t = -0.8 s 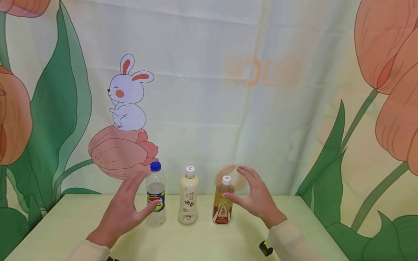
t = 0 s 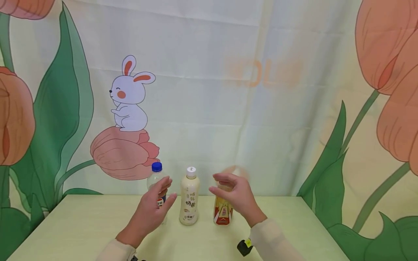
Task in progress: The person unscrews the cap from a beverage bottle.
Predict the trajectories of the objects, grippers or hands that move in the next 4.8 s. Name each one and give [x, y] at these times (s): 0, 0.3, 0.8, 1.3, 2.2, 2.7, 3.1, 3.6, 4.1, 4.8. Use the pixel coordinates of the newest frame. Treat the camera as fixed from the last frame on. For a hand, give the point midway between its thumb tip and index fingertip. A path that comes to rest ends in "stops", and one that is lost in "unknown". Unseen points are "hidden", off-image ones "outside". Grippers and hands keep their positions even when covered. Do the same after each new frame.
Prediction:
cream milk tea bottle: [189, 199] [189, 199] [189, 199] [190, 197] [190, 197] [190, 197] [190, 197] [191, 197] [192, 202] [198, 218]
white cap of the milk tea bottle: [191, 170] [191, 170] [191, 170] [191, 171] [191, 170] [192, 170] [191, 170] [193, 170] [194, 173] [202, 184]
left hand: [174, 180] [179, 182] [184, 188] [188, 187] [191, 187] [190, 187] [191, 188] [192, 189] [194, 194] [200, 207]
right hand: [207, 176] [202, 174] [195, 174] [191, 168] [187, 165] [186, 165] [185, 166] [186, 166] [187, 170] [193, 181]

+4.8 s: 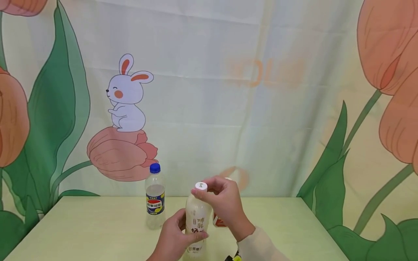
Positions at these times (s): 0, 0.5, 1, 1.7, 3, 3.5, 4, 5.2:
cream milk tea bottle: [197, 221] [197, 230] [198, 231] [200, 232] [200, 234] [198, 232] [198, 237] [197, 234]
white cap of the milk tea bottle: [201, 186] [202, 194] [202, 197] [204, 198] [205, 199] [203, 197] [203, 204] [201, 198]
left hand: [199, 209] [199, 216] [202, 219] [203, 220] [202, 220] [201, 218] stops
right hand: [192, 183] [193, 190] [193, 193] [194, 191] [195, 194] [193, 193] [193, 197] [193, 194]

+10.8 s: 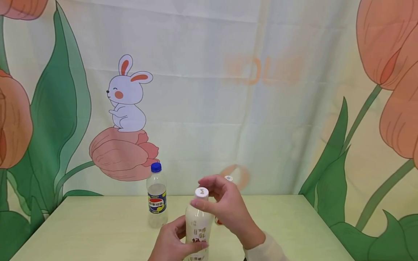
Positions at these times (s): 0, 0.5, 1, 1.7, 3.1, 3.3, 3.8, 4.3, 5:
cream milk tea bottle: [199, 228] [199, 228] [200, 228] [199, 228] [197, 228] [197, 228] [194, 223] [193, 209] [195, 196]
white cap of the milk tea bottle: [202, 193] [202, 192] [203, 192] [202, 193] [200, 192] [199, 193] [201, 185] [202, 191] [193, 219]
left hand: [202, 217] [202, 216] [203, 217] [202, 217] [200, 217] [200, 218] [197, 212] [195, 199] [193, 189]
right hand: [193, 185] [194, 185] [195, 187] [195, 187] [192, 187] [191, 187] [193, 179] [194, 184] [188, 210]

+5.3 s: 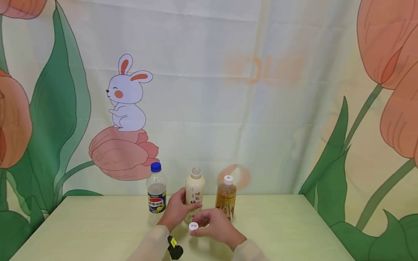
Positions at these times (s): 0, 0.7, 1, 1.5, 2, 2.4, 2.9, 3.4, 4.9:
white cap of the milk tea bottle: [193, 226] [190, 237] [191, 238] [190, 239] [191, 240] [191, 240] hidden hidden hidden
amber tea bottle with red label: [225, 200] [225, 200] [225, 200] [225, 200] [225, 200] [225, 200] [225, 200] [225, 200] [220, 213]
left hand: [195, 188] [195, 186] [195, 187] [194, 189] [188, 193] [188, 196] [208, 199] [215, 196] [218, 196]
right hand: [189, 217] [187, 227] [187, 229] [187, 228] [194, 218] [204, 213] [215, 189] [221, 169] [214, 174]

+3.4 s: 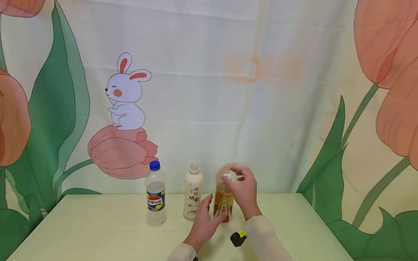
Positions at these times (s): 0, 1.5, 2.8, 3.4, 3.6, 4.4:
amber tea bottle with red label: [223, 201] [221, 205] [197, 223] stops
left hand: [214, 194] [216, 194] [197, 209] [194, 209] stops
right hand: [220, 168] [213, 172] [192, 188] stops

